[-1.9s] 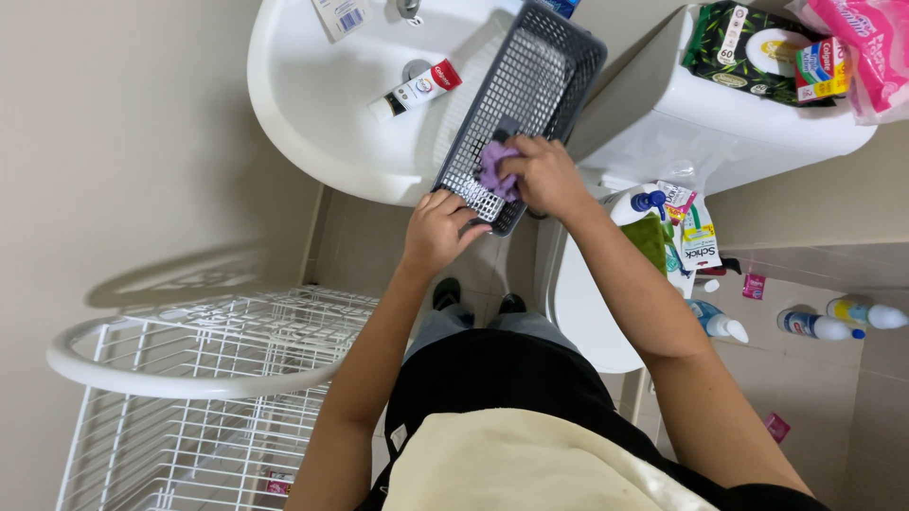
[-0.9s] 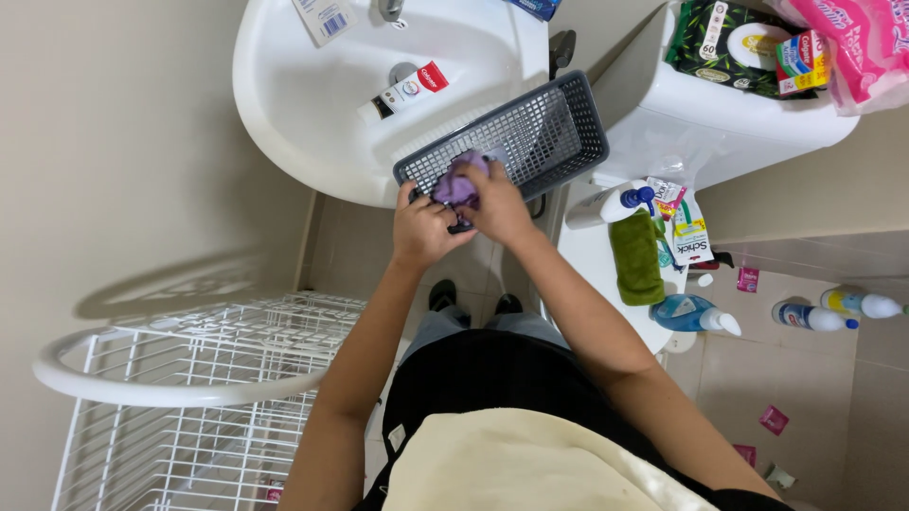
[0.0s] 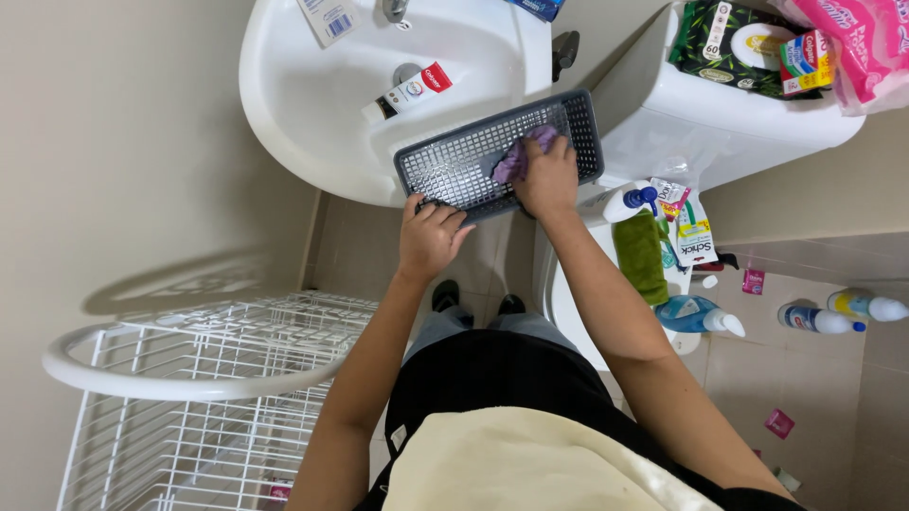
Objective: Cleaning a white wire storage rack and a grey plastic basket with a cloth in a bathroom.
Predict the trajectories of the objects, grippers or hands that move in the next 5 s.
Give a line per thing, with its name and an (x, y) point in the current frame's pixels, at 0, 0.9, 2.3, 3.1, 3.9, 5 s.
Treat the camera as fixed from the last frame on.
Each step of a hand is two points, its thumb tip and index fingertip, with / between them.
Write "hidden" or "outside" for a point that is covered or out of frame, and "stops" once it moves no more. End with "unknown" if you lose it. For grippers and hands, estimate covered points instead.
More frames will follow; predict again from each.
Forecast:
grey perforated plastic basket: (498, 159) (488, 146) (502, 151) (500, 148) (402, 108) (493, 133)
purple cloth: (523, 156) (632, 129) (512, 164) (500, 148) (481, 225) (526, 178)
left hand: (474, 226)/(463, 216) (474, 223)/(470, 212) (463, 215)/(471, 239) (456, 210)/(479, 219) (438, 207)/(438, 194) (445, 215)/(444, 203)
right hand: (516, 183)/(527, 145) (593, 145)/(623, 123) (497, 165)/(516, 124) (493, 147)/(512, 122) (475, 234)/(476, 217) (521, 174)/(527, 164)

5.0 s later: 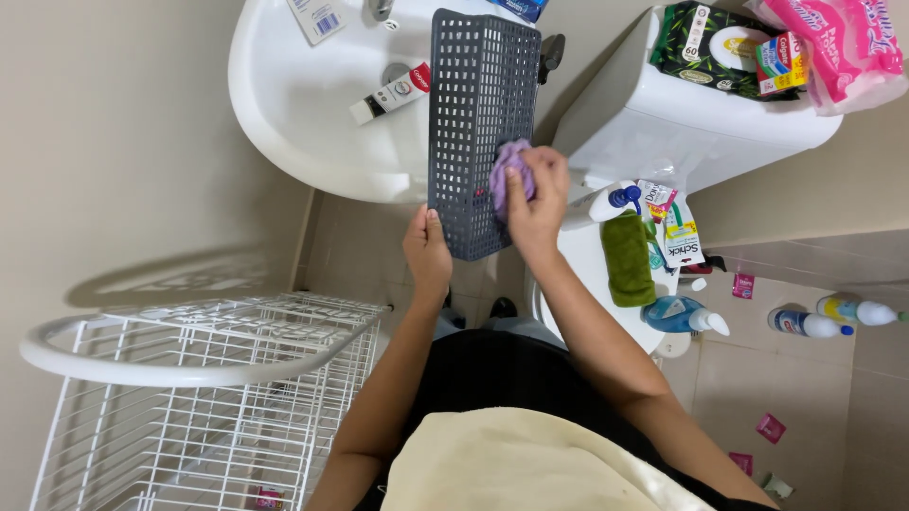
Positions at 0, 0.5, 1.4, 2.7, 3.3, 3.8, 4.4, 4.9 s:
grey perforated plastic basket: (480, 131) (496, 168) (485, 174) (524, 175) (536, 183) (525, 210) (527, 206) (561, 191)
purple cloth: (511, 175) (540, 136) (566, 136) (480, 217) (478, 219) (536, 181) (562, 184) (480, 238)
left hand: (432, 211)/(432, 200) (435, 220)/(436, 207) (421, 219)/(421, 207) (454, 211)/(459, 201) (458, 213)/(467, 213) (450, 208)/(463, 229) (454, 201)/(463, 222) (458, 199)/(475, 209)
right hand: (506, 170)/(513, 160) (529, 142)/(530, 128) (597, 118)/(601, 105) (480, 221)/(475, 200) (482, 223)/(480, 199) (527, 192)/(541, 167) (553, 179)/(561, 147) (477, 241)/(469, 209)

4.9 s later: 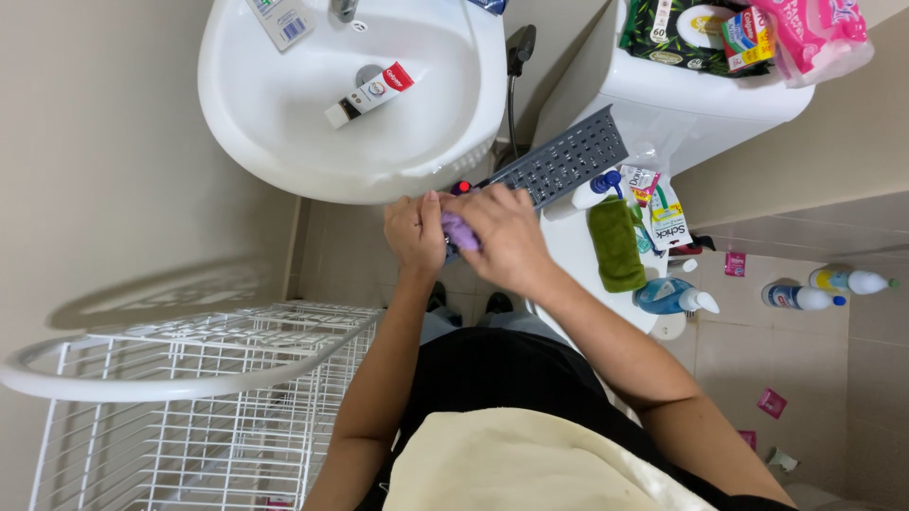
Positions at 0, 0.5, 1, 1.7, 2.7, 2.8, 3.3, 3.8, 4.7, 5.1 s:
grey perforated plastic basket: (537, 177) (506, 204) (496, 198) (498, 218) (483, 227) (480, 231) (426, 248) (493, 217) (504, 201) (516, 207)
purple cloth: (459, 230) (516, 196) (535, 207) (538, 208) (545, 207) (550, 207) (504, 204) (576, 201) (514, 186) (511, 187)
left hand: (434, 192)/(453, 202) (433, 198)/(453, 207) (426, 184)/(445, 201) (473, 192)/(454, 223) (475, 215)/(486, 229) (471, 213)/(485, 221) (485, 199)/(491, 209) (433, 204)/(436, 196) (438, 197)/(441, 200) (451, 199)/(456, 202)
right hand: (456, 234)/(445, 202) (509, 201)/(509, 166) (520, 197)/(515, 177) (529, 204)/(518, 154) (532, 202)/(541, 172) (539, 199)/(545, 168) (499, 212)/(493, 178) (560, 184)/(551, 171) (513, 200)/(508, 166) (511, 189)/(511, 179)

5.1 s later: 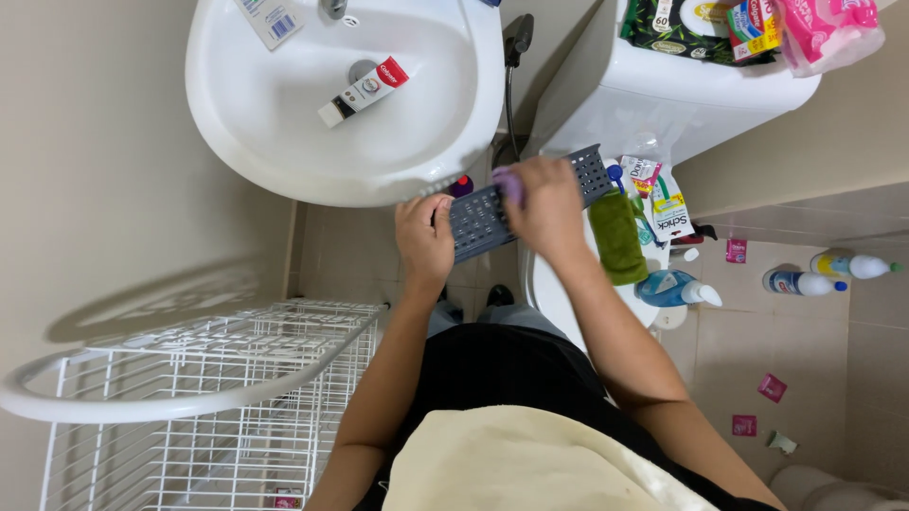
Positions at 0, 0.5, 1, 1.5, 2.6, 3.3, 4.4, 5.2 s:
grey perforated plastic basket: (514, 206) (508, 207) (509, 202) (522, 196) (482, 115) (469, 105) (522, 154) (511, 147)
purple cloth: (508, 185) (518, 185) (512, 179) (509, 198) (518, 219) (484, 250) (514, 215) (508, 209)
left hand: (448, 199)/(453, 202) (445, 197)/(452, 199) (447, 198)/(457, 200) (443, 200)/(455, 204) (381, 188)/(397, 188) (398, 194)/(415, 187) (431, 213)/(449, 221) (424, 217)/(444, 224)
right hand: (509, 186)/(509, 176) (518, 188)/(524, 178) (510, 181)/(517, 177) (509, 204)/(502, 194) (513, 225)/(508, 208) (476, 247)/(475, 233) (514, 218)/(508, 207) (508, 213)/(503, 201)

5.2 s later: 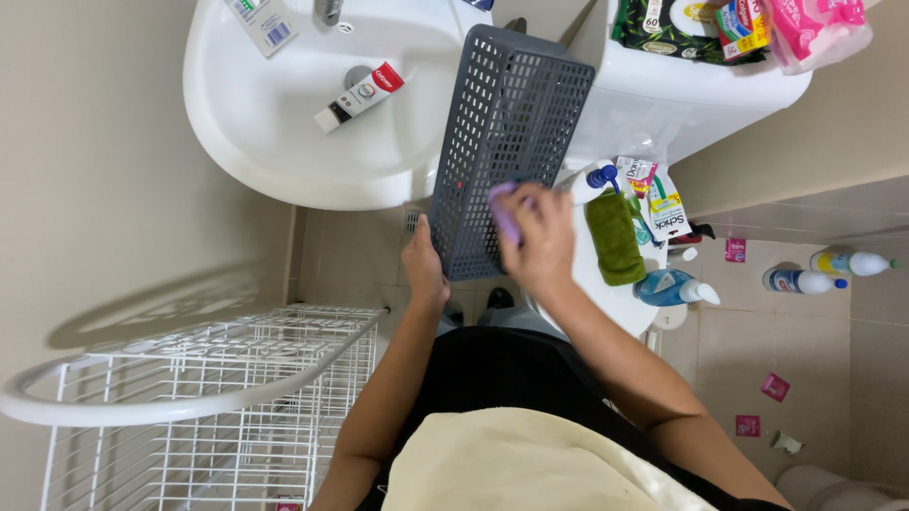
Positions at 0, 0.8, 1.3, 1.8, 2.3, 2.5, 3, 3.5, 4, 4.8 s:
grey perforated plastic basket: (507, 149) (489, 196) (495, 199) (486, 202) (471, 224) (475, 228) (472, 193) (501, 193) (524, 171) (530, 192)
purple cloth: (504, 210) (539, 184) (500, 245) (551, 226) (492, 245) (535, 242) (552, 240) (487, 260) (486, 249) (486, 223)
left hand: (422, 221)/(442, 227) (423, 230)/(430, 224) (443, 193)/(447, 181) (422, 199)/(436, 219) (465, 216)/(466, 235) (466, 223)/(467, 252) (499, 311)/(482, 289) (465, 227)/(445, 198) (464, 235)/(460, 197) (458, 240)/(459, 213)
right hand: (504, 215)/(500, 202) (530, 159)/(524, 144) (487, 236)/(487, 215) (554, 195)/(555, 182) (484, 234)/(481, 226) (527, 213)/(528, 204) (597, 201)/(590, 187) (504, 296)/(485, 271) (502, 289)/(486, 246) (489, 264)/(483, 215)

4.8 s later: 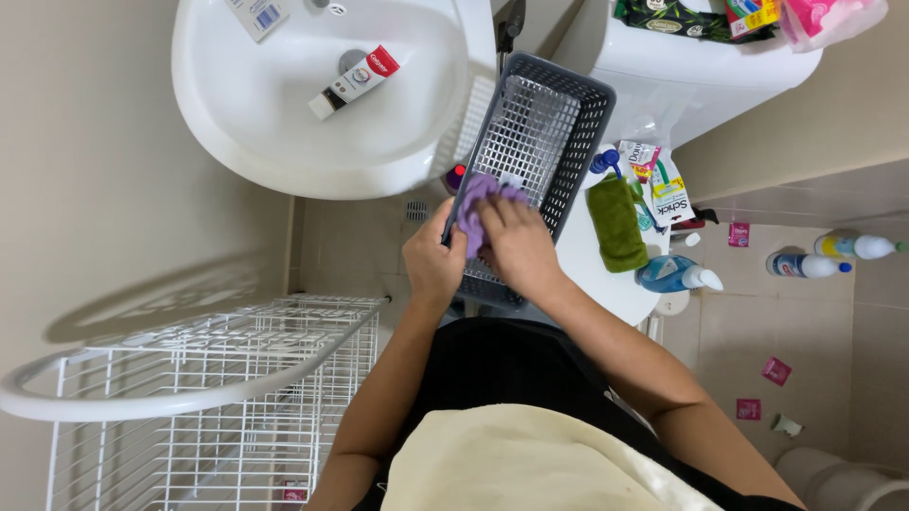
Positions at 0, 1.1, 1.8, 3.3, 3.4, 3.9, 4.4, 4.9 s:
grey perforated plastic basket: (528, 177) (536, 194) (530, 178) (531, 173) (521, 164) (529, 165) (504, 155) (509, 176)
purple cloth: (484, 210) (527, 147) (501, 226) (489, 171) (472, 205) (510, 148) (479, 200) (478, 190)
right hand: (487, 252)/(481, 202) (534, 160)/(524, 120) (534, 230)/(492, 194) (487, 194)/(481, 172) (476, 231)/(467, 214) (507, 170)/(496, 149) (495, 227)/(483, 183) (483, 211)/(468, 198)

